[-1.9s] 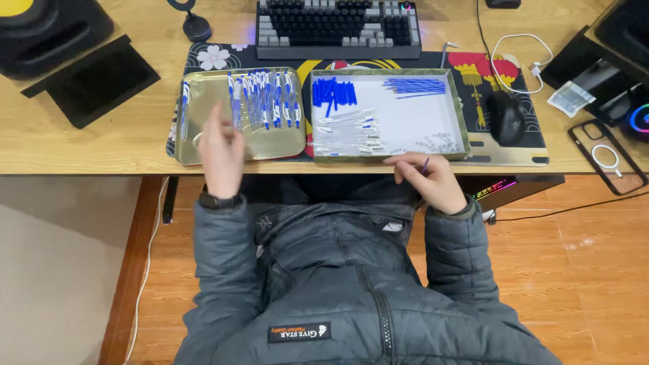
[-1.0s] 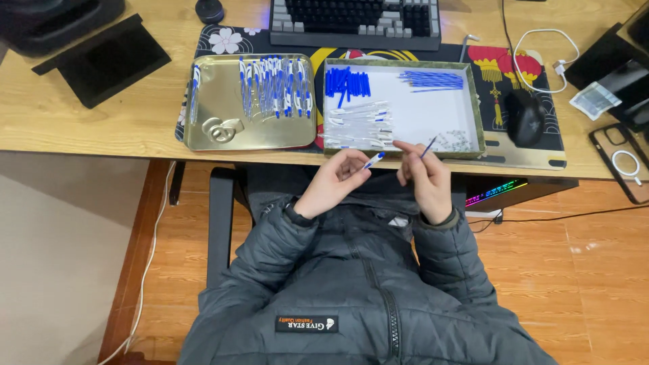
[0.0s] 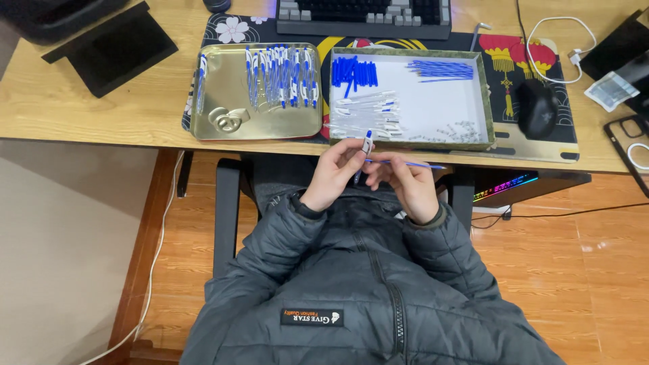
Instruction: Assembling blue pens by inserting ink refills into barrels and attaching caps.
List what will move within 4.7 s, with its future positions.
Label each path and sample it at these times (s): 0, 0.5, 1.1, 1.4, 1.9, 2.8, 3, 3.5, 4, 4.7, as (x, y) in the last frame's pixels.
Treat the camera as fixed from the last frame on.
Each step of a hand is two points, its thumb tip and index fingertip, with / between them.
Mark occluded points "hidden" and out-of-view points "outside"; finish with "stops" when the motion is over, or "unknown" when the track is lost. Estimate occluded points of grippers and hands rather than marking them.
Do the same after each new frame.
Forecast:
thin blue ink refill: (408, 164) (396, 175) (411, 166) (411, 162) (411, 157) (416, 164) (419, 163) (457, 149) (426, 70) (378, 52)
clear pen with white clip: (364, 154) (365, 155) (371, 159) (372, 160) (375, 162) (374, 165) (375, 165) (379, 169) (380, 169) (370, 172)
blue pen plunger: hidden hidden hidden hidden hidden hidden hidden (415, 146) (414, 66) hidden
left hand: (361, 152)/(368, 142) (364, 151)/(366, 140) (373, 160)/(371, 147) (372, 160)/(370, 150) (380, 170)/(372, 160) (382, 170)/(379, 159) (383, 170)/(379, 159) (383, 174)/(385, 164) (385, 175)/(384, 169) (379, 169)/(385, 153)
right hand: (395, 157)/(372, 155) (382, 160)/(371, 148) (381, 157)/(375, 152) (390, 153)/(376, 153) (395, 157)/(384, 149) (385, 159)/(386, 152) (388, 158)/(387, 151) (426, 139)/(420, 135) (416, 82)/(417, 71) (370, 57)/(381, 78)

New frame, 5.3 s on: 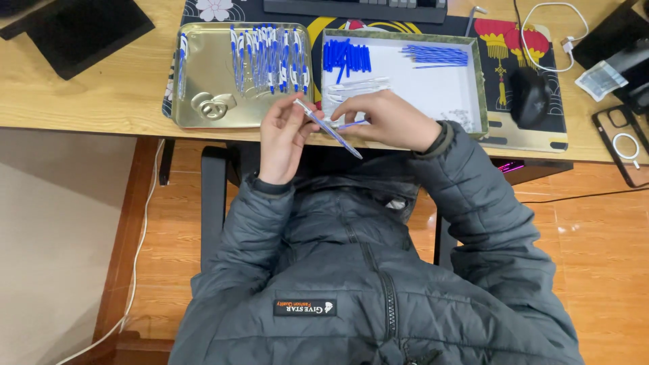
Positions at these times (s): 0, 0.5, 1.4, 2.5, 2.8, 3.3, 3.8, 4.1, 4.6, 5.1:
thin blue ink refill: (352, 125) (362, 103) (413, 93) (381, 127) (399, 79) (403, 70) (406, 64) (377, 89) (365, 81) (365, 131)
clear pen with white clip: (328, 129) (338, 89) (391, 60) (368, 102) (391, 76) (430, 33) (396, 62) (357, 82) (354, 86) (348, 84)
thin blue ink refill: hidden hidden (367, 118) (353, 124) hidden hidden hidden hidden hidden hidden
left hand: (299, 107)/(302, 94) (333, 126)/(340, 123) (361, 142)/(364, 142) (357, 141)/(364, 140) (354, 135)/(364, 122) (355, 135)/(370, 132) (355, 135)/(370, 139) (363, 144)/(376, 150) (380, 177)/(383, 175) (376, 174)/(371, 171)
right hand: (342, 128)/(330, 115) (331, 104)/(332, 98) (375, 93)/(371, 95) (359, 126)/(355, 127) (374, 84)/(376, 81) (433, 45)/(443, 42) (409, 69)/(402, 69) (377, 100)/(369, 77) (367, 95)/(365, 86) (347, 140)/(341, 134)

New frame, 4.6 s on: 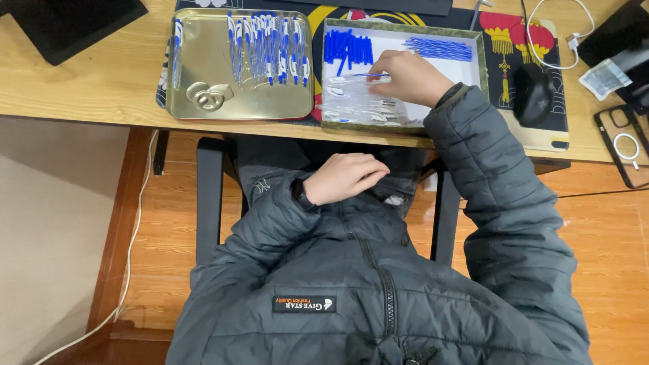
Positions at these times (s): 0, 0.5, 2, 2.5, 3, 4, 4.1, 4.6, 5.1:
thin blue ink refill: (369, 75) (370, 129) (335, 196) (366, 205) (369, 211) (423, 163) (428, 159) (434, 138) (434, 158)
clear pen with white clip: hidden hidden (229, 38) (229, 38) (224, 39) (344, 130) (397, 149) (377, 139) (370, 132)
left hand: (382, 175)/(386, 172) (379, 171)/(373, 168) (372, 166)/(375, 166) (285, 62)/(291, 59) (239, 58)/(237, 49) (338, 137)/(347, 117) (370, 162)/(384, 147) (372, 150)/(374, 140) (361, 136)/(368, 129)
right hand: (371, 90)/(369, 80) (351, 137)/(345, 130) (326, 203)/(309, 167) (343, 208)/(330, 195) (347, 211)/(335, 201) (384, 150)/(381, 130) (394, 147)/(398, 126) (421, 134)/(402, 122) (411, 137)/(402, 126)

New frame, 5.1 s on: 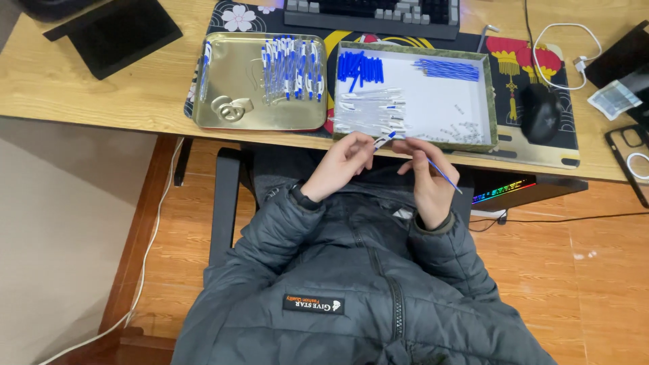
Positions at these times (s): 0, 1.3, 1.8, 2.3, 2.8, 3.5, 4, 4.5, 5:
thin blue ink refill: (438, 170) (410, 175) (404, 185) (401, 187) (423, 171) (419, 162) (466, 165) (432, 168) (432, 170)
clear pen with white clip: (377, 145) (377, 152) (378, 151) (375, 151) (382, 161) (383, 170) (395, 182) (371, 165) (375, 170)
blue pen plunger: hidden hidden hidden hidden hidden hidden (422, 166) (397, 166) (397, 163)
left hand: (370, 150)/(377, 144) (373, 150)/(375, 136) (373, 152)/(373, 140) (373, 152)/(373, 140) (383, 165)/(382, 153) (388, 177)/(383, 166) (393, 187)/(399, 181) (389, 171)/(390, 164) (384, 172)/(388, 166)
right hand: (416, 149)/(407, 140) (388, 159)/(384, 150) (384, 164)/(382, 153) (381, 164)/(380, 153) (397, 161)/(387, 157) (396, 161)/(388, 153) (437, 156)/(425, 158) (406, 159)/(400, 159) (400, 161)/(397, 158)

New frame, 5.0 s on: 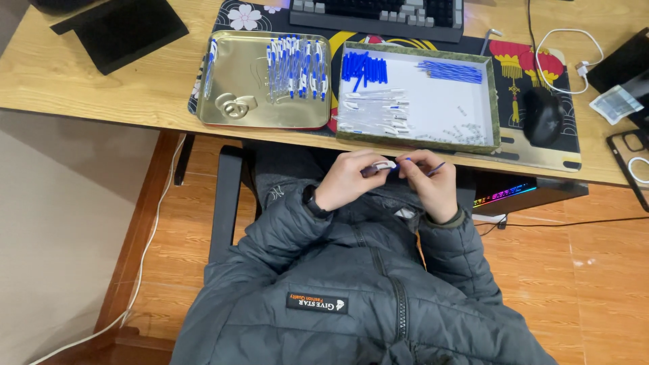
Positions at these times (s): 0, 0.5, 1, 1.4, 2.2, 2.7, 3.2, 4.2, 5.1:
thin blue ink refill: (435, 169) (422, 69) (361, 59) (385, 74) (431, 87) (413, 91) (421, 92) (431, 112) hidden
clear pen with white clip: (379, 167) (330, 131) (329, 129) (333, 125) (352, 117) (382, 98) (414, 77) (425, 93) hidden
blue pen plunger: (401, 162) (398, 68) (360, 66) hidden hidden hidden hidden hidden hidden
thin blue ink refill: hidden hidden hidden hidden hidden hidden (378, 114) (386, 115) (440, 73)
left hand: (387, 170)/(391, 165) (349, 129)/(348, 127) (345, 126)/(346, 123) (333, 126)/(345, 143) (315, 135)/(341, 119) (374, 149)/(376, 151) (371, 147)/(370, 147) (375, 148)/(380, 150) (383, 159)/(390, 166)
right hand: (403, 160)/(401, 157) (392, 72)/(392, 65) (354, 66)/(354, 48) (366, 70)/(367, 82) (390, 99)/(384, 92) (379, 102)/(374, 100) (392, 91)/(383, 90) (414, 114)/(404, 104) (446, 84)/(460, 89)

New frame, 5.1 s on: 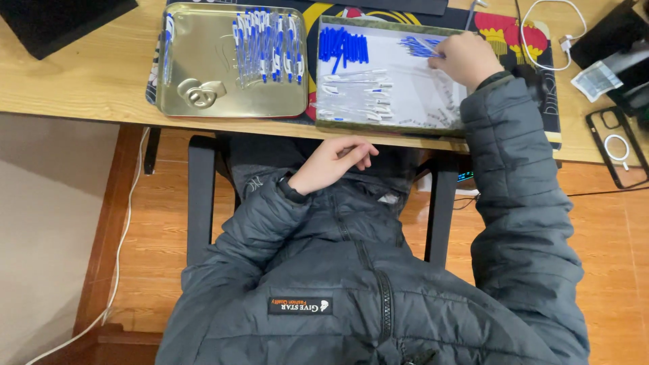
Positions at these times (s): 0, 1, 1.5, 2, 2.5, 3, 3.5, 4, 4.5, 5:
thin blue ink refill: hidden (364, 88) (397, 101) (424, 123) (436, 127) (434, 130) (432, 134) (405, 154) (394, 163) (392, 163)
clear pen with white clip: (167, 47) (167, 47) (167, 47) (166, 39) (187, 54) (402, 161) (367, 137) (355, 126) (359, 138) (363, 138)
left hand: (368, 148)/(376, 155) (367, 154)/(375, 159) (209, 75)/(198, 63) (191, 73)/(182, 71) (181, 74)/(178, 77) (372, 170)/(383, 158) (360, 140)/(370, 144) (347, 125)/(360, 120) (358, 129)/(359, 119) (360, 134)/(358, 123)
right hand: (431, 60)/(445, 66) (366, 99)/(364, 94) (389, 108)/(388, 102) (414, 127)/(408, 122) (425, 127)/(418, 125) (399, 160)/(398, 151) (422, 131)/(399, 124) (382, 145)/(380, 135) (371, 149)/(367, 141) (372, 146)/(368, 139)

